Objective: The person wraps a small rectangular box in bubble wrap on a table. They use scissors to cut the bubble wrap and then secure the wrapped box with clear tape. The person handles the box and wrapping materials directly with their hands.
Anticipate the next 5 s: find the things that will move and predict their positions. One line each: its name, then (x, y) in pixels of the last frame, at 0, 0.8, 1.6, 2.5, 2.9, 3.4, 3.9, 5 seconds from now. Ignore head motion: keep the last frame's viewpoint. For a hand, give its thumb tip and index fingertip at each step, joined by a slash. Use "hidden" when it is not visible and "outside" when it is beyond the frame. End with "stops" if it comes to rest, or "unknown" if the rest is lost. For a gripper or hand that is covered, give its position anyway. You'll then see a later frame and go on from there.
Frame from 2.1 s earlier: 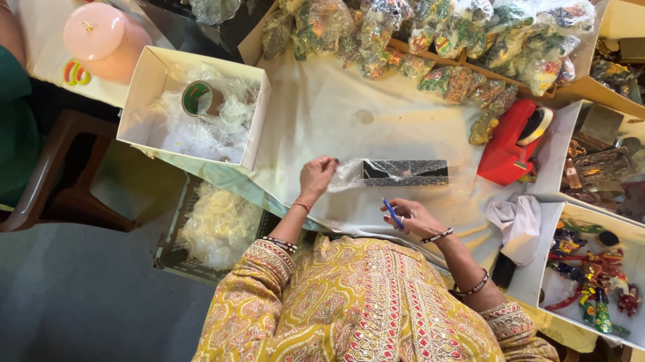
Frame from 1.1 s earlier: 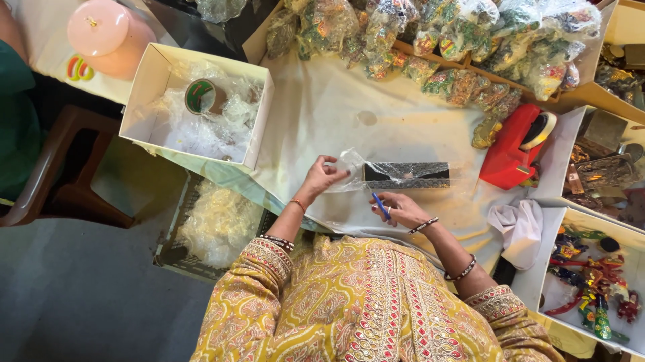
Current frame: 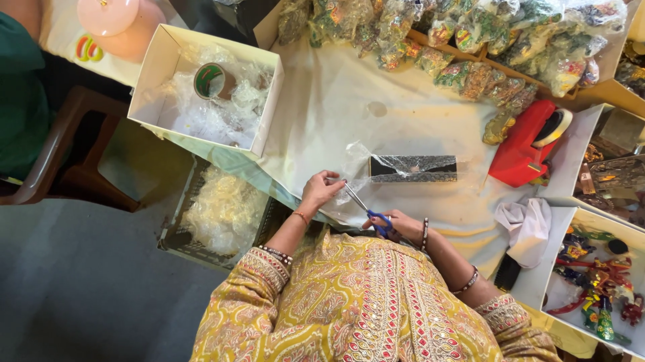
blue-handled scissors: (370, 212) (377, 213) (361, 201) (361, 193) (360, 187) (362, 189) (361, 184) (359, 181)
small scrap of clear plastic wrap: (342, 195) (351, 197) (348, 194) (344, 179) (345, 180) (341, 181) (339, 182) (343, 178)
left hand: (344, 184)/(337, 179) (349, 187)/(347, 197) (348, 187)/(348, 195) (345, 173)/(343, 179) (346, 169)/(346, 173) (343, 171)/(343, 173) (342, 171)/(345, 173) (347, 167)/(346, 169)
right hand: (371, 220)/(365, 229) (382, 219)/(371, 230) (364, 208)/(354, 215) (360, 202)/(352, 205) (359, 193)/(352, 197) (361, 195)/(354, 200) (363, 191)/(353, 195) (359, 188)/(351, 194)

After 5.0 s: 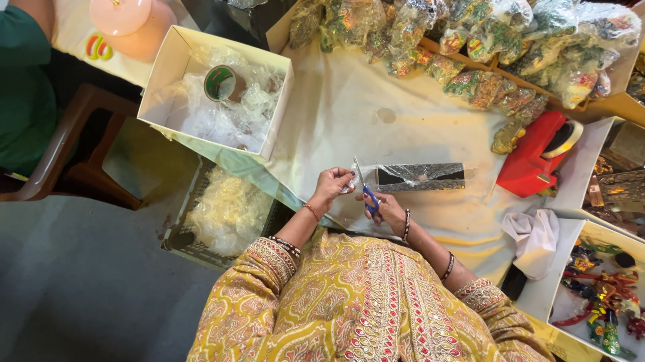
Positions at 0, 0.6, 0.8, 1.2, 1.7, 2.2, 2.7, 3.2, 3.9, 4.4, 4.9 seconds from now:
black patterned box in clear wrap: (421, 177) (421, 177) (421, 177) (421, 177) (417, 170) (412, 162) (415, 163) (416, 158) (417, 156) (412, 159) (412, 158)
blue-handled scissors: (366, 188) (406, 212) (435, 222) (457, 232) (475, 236) stops
small scrap of clear plastic wrap: (349, 184) (259, 103) (228, 84) hidden hidden hidden hidden hidden hidden hidden hidden
left hand: (352, 174)/(352, 176) (273, 98)/(270, 99) (248, 108)/(237, 89) (356, 170)/(354, 150) (362, 189)/(356, 191) (349, 193)/(362, 185) (377, 212)/(378, 206) (385, 193)/(385, 190) (386, 190)/(389, 179) (376, 188)/(375, 188) (382, 191)/(378, 191)
right hand: (364, 195)/(356, 200) (400, 229)/(399, 208) (432, 242)/(434, 221) (471, 238)/(471, 223) (402, 198)/(409, 177) (406, 213)/(398, 201) (388, 210)/(388, 204) (392, 196)/(394, 193) (385, 196)/(394, 187) stops

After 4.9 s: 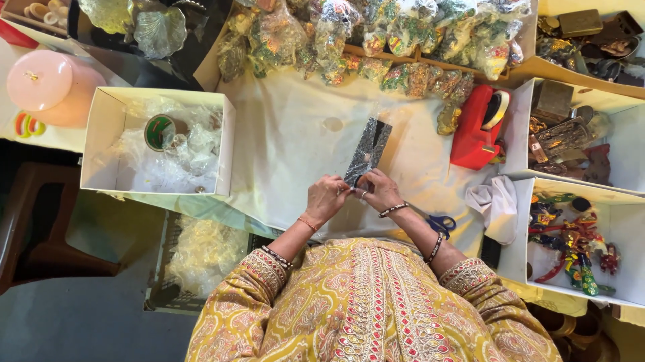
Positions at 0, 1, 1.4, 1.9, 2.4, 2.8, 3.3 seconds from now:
black patterned box in clear wrap: (368, 154) (368, 153) (367, 153) (364, 155) (372, 168) stops
left hand: (351, 191)/(348, 191) (350, 191)/(347, 189) (353, 194)/(349, 193) (350, 191)/(349, 189) (335, 171)/(337, 170) stops
right hand: (356, 194)/(363, 186) (358, 187)/(359, 180) (356, 186)/(359, 179) (378, 138)/(384, 114) (400, 176)/(418, 165) (347, 178)/(342, 164) (350, 171)/(351, 164)

